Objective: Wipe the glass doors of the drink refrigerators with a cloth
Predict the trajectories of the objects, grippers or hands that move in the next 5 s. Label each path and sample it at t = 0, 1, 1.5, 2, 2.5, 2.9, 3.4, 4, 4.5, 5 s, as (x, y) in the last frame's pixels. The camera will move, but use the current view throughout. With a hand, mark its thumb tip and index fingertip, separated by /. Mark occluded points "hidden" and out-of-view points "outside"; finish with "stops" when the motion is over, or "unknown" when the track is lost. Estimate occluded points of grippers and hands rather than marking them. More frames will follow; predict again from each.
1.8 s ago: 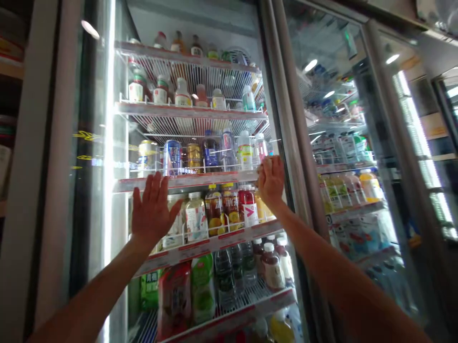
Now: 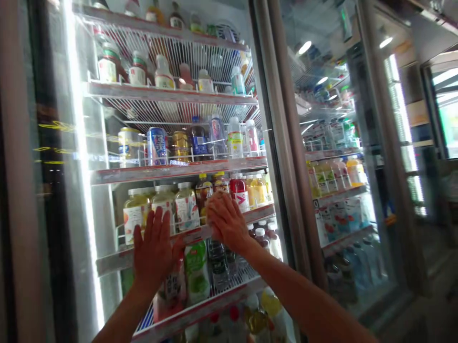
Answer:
small beige cleaning cloth: (215, 208) (238, 230) (234, 248) (262, 254) (276, 251) (244, 253) (232, 251) (242, 231) (244, 225) (246, 223)
left hand: (182, 233)/(169, 213) (185, 258)/(175, 241) (192, 272)/(185, 255) (197, 286)/(190, 269) (195, 293)/(189, 274) (194, 294)/(188, 276) (185, 295)/(178, 275) (154, 289)/(135, 276) (154, 287)/(135, 275) (153, 291)/(136, 277)
right hand: (219, 220)/(212, 205) (239, 243)/(232, 229) (232, 265)/(226, 250) (257, 272)/(256, 257) (269, 262)/(267, 248) (242, 270)/(234, 258) (231, 263)/(223, 251) (234, 244)/(229, 228) (232, 239)/(229, 223) (236, 238)/(233, 222)

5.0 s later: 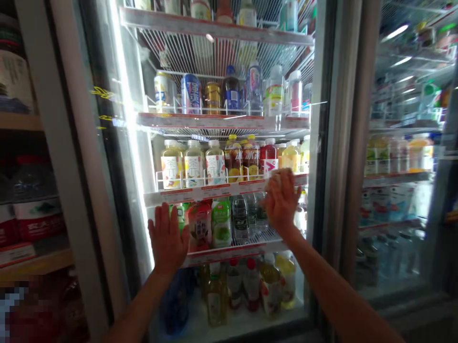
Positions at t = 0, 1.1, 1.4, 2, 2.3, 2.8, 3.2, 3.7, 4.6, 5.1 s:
small beige cleaning cloth: (278, 182) (300, 182) (246, 188) (217, 202) (220, 204) (222, 217) (155, 202) (139, 181) (216, 152) (208, 131)
left hand: (187, 225)/(175, 208) (188, 228)/(175, 211) (188, 229)/(175, 212) (206, 228)/(204, 208) (224, 225)/(226, 208) (224, 233)/(227, 217) (187, 214)/(173, 197) (165, 193)/(143, 174) (215, 170)/(218, 147) (211, 148)/(206, 121)
right hand: (265, 196)/(265, 178) (279, 189)/(283, 172) (239, 206)/(235, 190) (213, 223)/(217, 196) (252, 205)/(258, 183) (256, 203)/(255, 186) (256, 203)/(255, 186) (257, 204)/(256, 187) (268, 169)/(268, 149) (268, 169)/(268, 151)

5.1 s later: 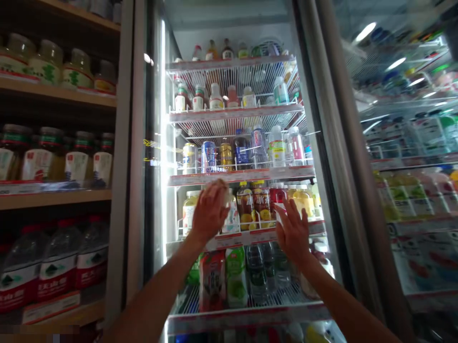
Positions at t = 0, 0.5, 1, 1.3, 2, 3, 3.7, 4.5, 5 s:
small beige cleaning cloth: (221, 192) (228, 179) (222, 157) (208, 153) (241, 159) (253, 159) (271, 147) (300, 153) (286, 160)
left hand: (224, 205)/(219, 185) (230, 191)/(230, 173) (222, 171)/(219, 153) (217, 164)/(208, 146) (253, 174)/(247, 154) (207, 171)/(204, 153) (207, 171)/(203, 153) (219, 177)/(208, 158) (216, 176)/(206, 161)
right hand: (278, 222)/(275, 205) (278, 224)/(275, 207) (267, 176)/(265, 162) (266, 177)/(265, 163) (265, 177)/(262, 162) (260, 167)/(258, 151) (264, 158)/(266, 143) (291, 160)/(295, 147) (285, 171)/(285, 155)

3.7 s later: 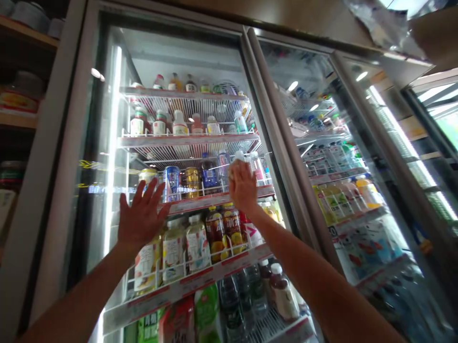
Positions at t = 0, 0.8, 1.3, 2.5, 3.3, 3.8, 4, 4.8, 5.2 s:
small beige cleaning cloth: (236, 172) (261, 177) (250, 184) (246, 207) (271, 201) (278, 197) (255, 240) (204, 252) (272, 225)
left hand: (169, 203)/(165, 183) (184, 209)/(171, 188) (180, 208)/(168, 191) (187, 234)/(174, 211) (192, 250)/(178, 227) (205, 252)/(196, 228) (203, 250)/(195, 228) (168, 245)/(155, 222) (176, 250)/(165, 227)
right hand: (230, 183)/(231, 169) (254, 184)/(256, 171) (250, 194)/(249, 179) (251, 213)/(246, 198) (267, 213)/(263, 197) (276, 213)/(273, 196) (263, 249)/(252, 235) (220, 255)/(204, 243) (274, 237)/(267, 220)

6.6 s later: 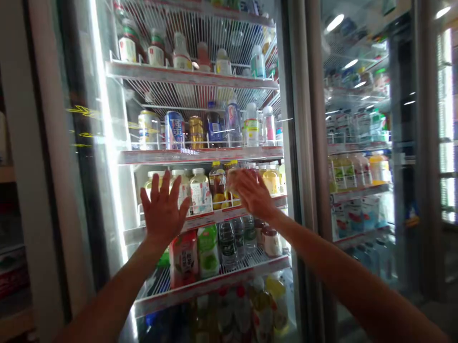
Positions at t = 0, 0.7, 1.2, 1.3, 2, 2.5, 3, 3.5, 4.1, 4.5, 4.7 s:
small beige cleaning cloth: (235, 182) (230, 203) (234, 175) (269, 158) (219, 175) (203, 154) (181, 148) (148, 122) (168, 108) (174, 101) (255, 127)
left hand: (190, 200)/(182, 177) (192, 201)/(182, 179) (188, 202)/(180, 178) (186, 198)/(175, 173) (216, 176)/(215, 156) (220, 168)/(216, 148) (194, 163)/(188, 141) (172, 134)/(161, 112) (184, 121)/(166, 101) (194, 111)/(180, 89) (253, 137)/(259, 122)
right hand: (238, 194)/(229, 179) (242, 210)/(236, 193) (242, 180)/(237, 162) (259, 165)/(261, 146) (253, 167)/(257, 146) (251, 171)/(251, 154) (250, 172)/(250, 155) (248, 156)/(247, 139) (249, 156)/(248, 138) (273, 144)/(277, 124) unknown

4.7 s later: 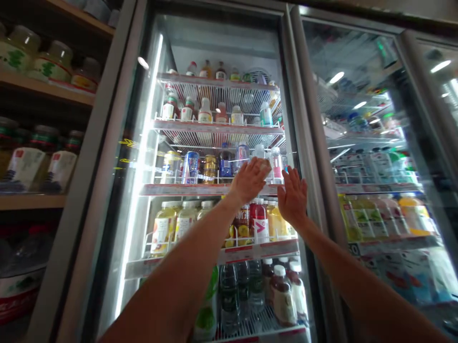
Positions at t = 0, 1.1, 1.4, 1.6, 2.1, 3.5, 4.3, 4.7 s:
small beige cleaning cloth: (262, 169) (228, 168) (181, 159) (217, 171) (198, 177) (169, 190) (134, 228) (182, 252)
left hand: (260, 178)/(266, 165) (228, 179)/(230, 163) (192, 170)/(186, 154) (217, 182)/(219, 166) (194, 185)/(196, 170) (182, 206)/(179, 187) (152, 240)/(148, 219) (179, 270)/(182, 248)

